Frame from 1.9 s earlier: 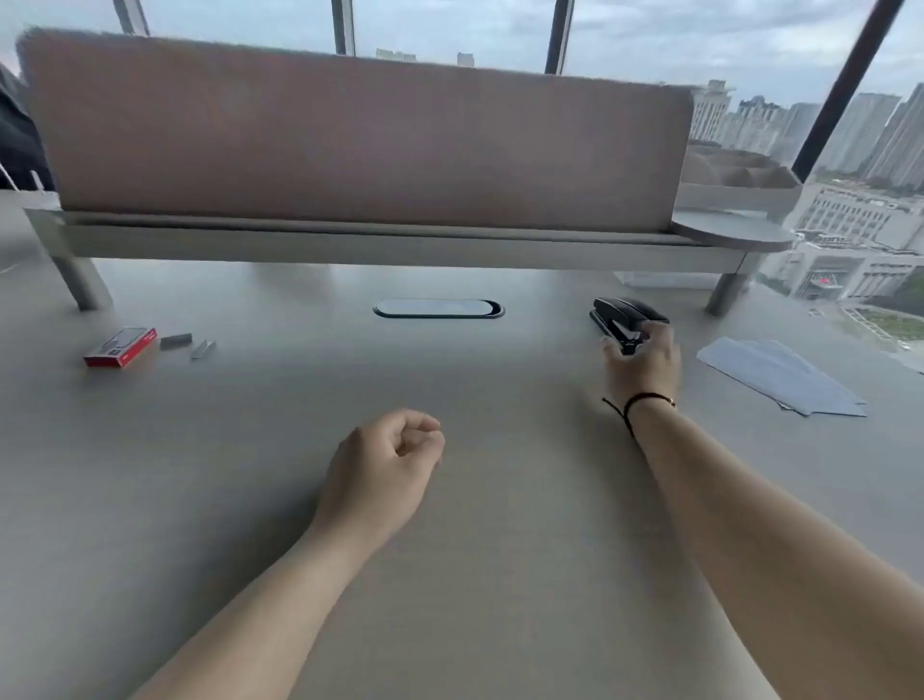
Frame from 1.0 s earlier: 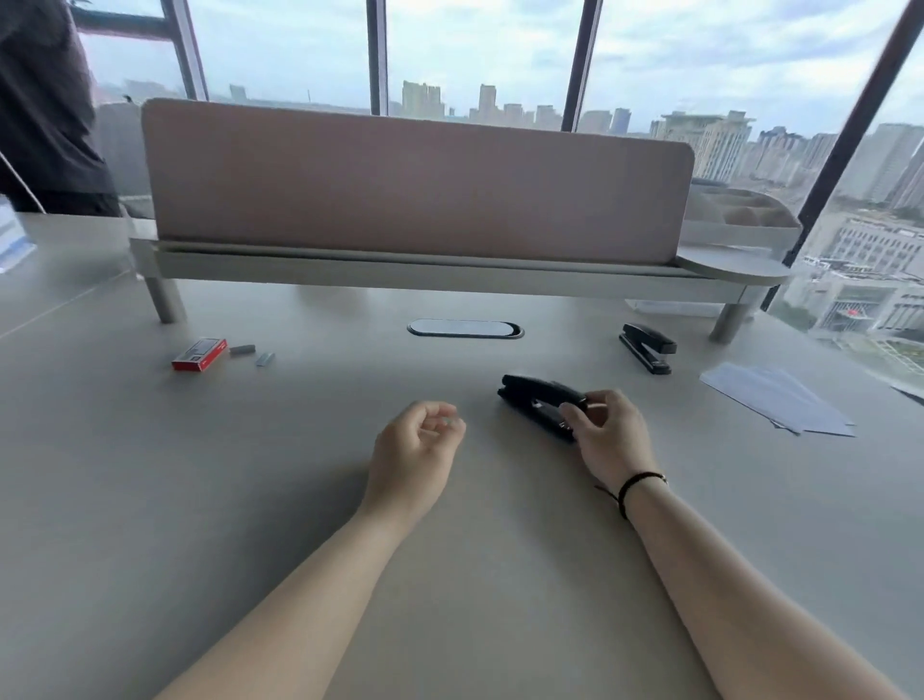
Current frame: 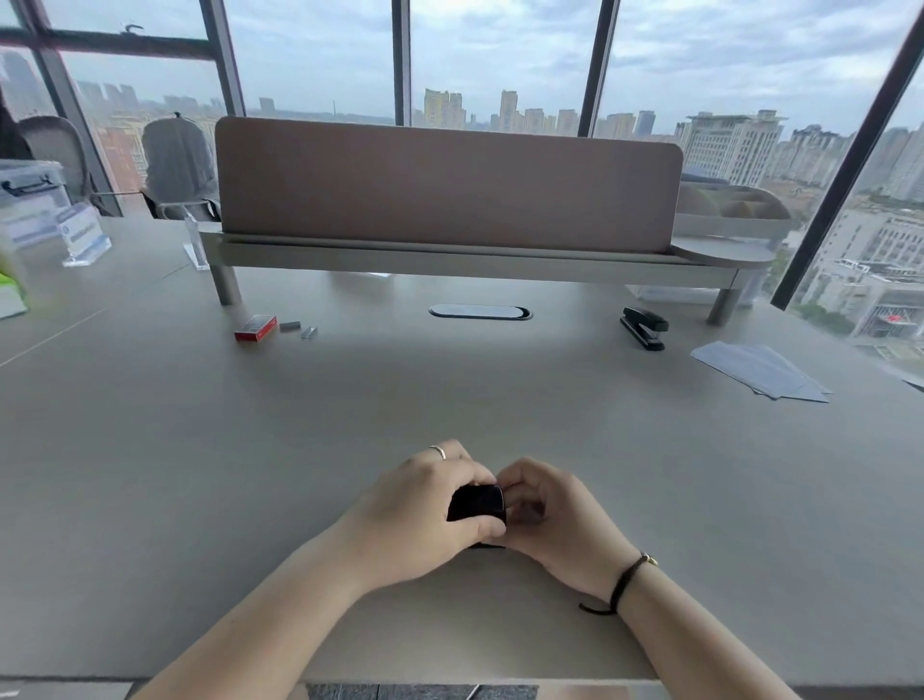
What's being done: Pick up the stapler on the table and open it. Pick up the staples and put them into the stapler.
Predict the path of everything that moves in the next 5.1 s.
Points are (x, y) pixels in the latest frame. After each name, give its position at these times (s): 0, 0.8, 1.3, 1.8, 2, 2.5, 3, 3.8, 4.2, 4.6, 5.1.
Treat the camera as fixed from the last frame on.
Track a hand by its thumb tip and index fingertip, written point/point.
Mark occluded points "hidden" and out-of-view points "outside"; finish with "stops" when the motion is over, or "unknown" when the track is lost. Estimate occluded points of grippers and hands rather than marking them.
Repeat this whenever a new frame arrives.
black stapler: (474, 512) (393, 516) (392, 516) (408, 529) (408, 529) (408, 529) (408, 529) (408, 529) (408, 529) (408, 529) (416, 524)
strip of silver staples: (309, 333) (309, 333) (309, 333) (309, 333) (309, 333) (309, 333) (311, 332) (408, 362) (450, 460) (453, 501) (455, 508)
left hand: (503, 518)/(503, 488) (290, 535)/(290, 499) (294, 541)/(291, 509) (324, 376)/(324, 375) (309, 364)/(313, 366) (277, 347)/(274, 345) (278, 347)/(271, 344) (413, 370)/(407, 366) (445, 474)/(455, 464) (445, 508)/(452, 504) (445, 512)/(447, 519)
right hand: (481, 536)/(493, 504) (483, 532)/(484, 508) (482, 536)/(483, 509) (421, 425)/(424, 418) (358, 381)/(368, 368) (296, 340)/(320, 324) (305, 332)/(314, 334) (417, 356)/(402, 383) (461, 464)/(462, 454) (464, 503)/(464, 495) (466, 513)/(466, 502)

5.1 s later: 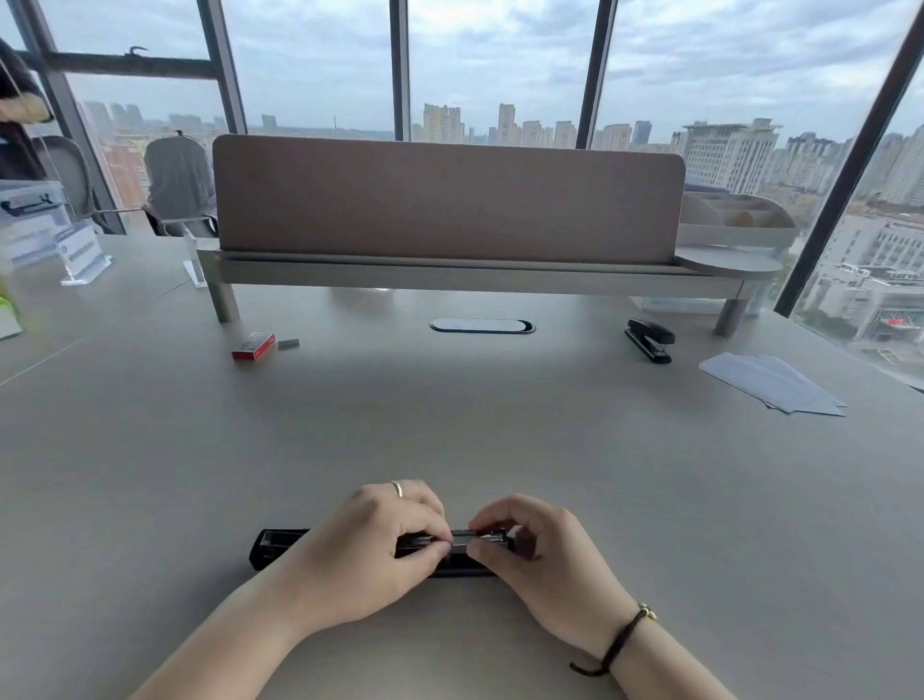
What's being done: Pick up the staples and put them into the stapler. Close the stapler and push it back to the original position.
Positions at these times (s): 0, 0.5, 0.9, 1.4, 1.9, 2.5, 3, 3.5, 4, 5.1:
black stapler: (419, 553) (423, 552) (427, 552) (393, 546) (389, 547) (424, 537) (458, 541) (459, 546) (458, 545) (459, 520)
left hand: (449, 545)/(451, 552) (446, 545)/(468, 544) (456, 540)/(488, 536) (337, 574)/(345, 534) (316, 584)/(319, 543) (409, 531)/(404, 496) (471, 557)/(463, 532) (470, 560)/(463, 539) (468, 559)/(463, 533) (447, 593)/(465, 564)
right hand: (471, 545)/(471, 533) (490, 563)/(497, 545) (488, 565)/(498, 549) (488, 563)/(490, 559) (487, 561)/(493, 555) (485, 563)/(493, 558) (488, 565)/(499, 550) (499, 540)/(495, 526) (499, 535)/(494, 521) (476, 595)/(471, 577)

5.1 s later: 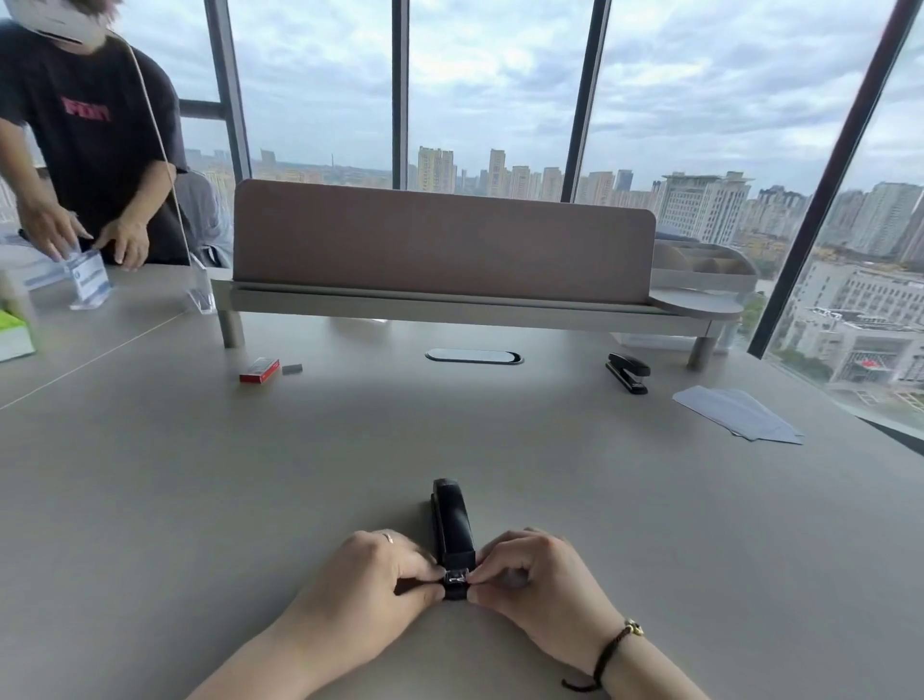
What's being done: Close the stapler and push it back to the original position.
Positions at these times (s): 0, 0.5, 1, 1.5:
black stapler: (452, 534) (512, 478) (578, 406) (601, 373)
left hand: (444, 592)/(460, 566) (504, 513)/(496, 518) (572, 428)/(562, 438) (595, 390)/(588, 401)
right hand: (469, 594)/(465, 578) (528, 524)/(523, 521) (591, 436)/(590, 437) (612, 397)/(610, 394)

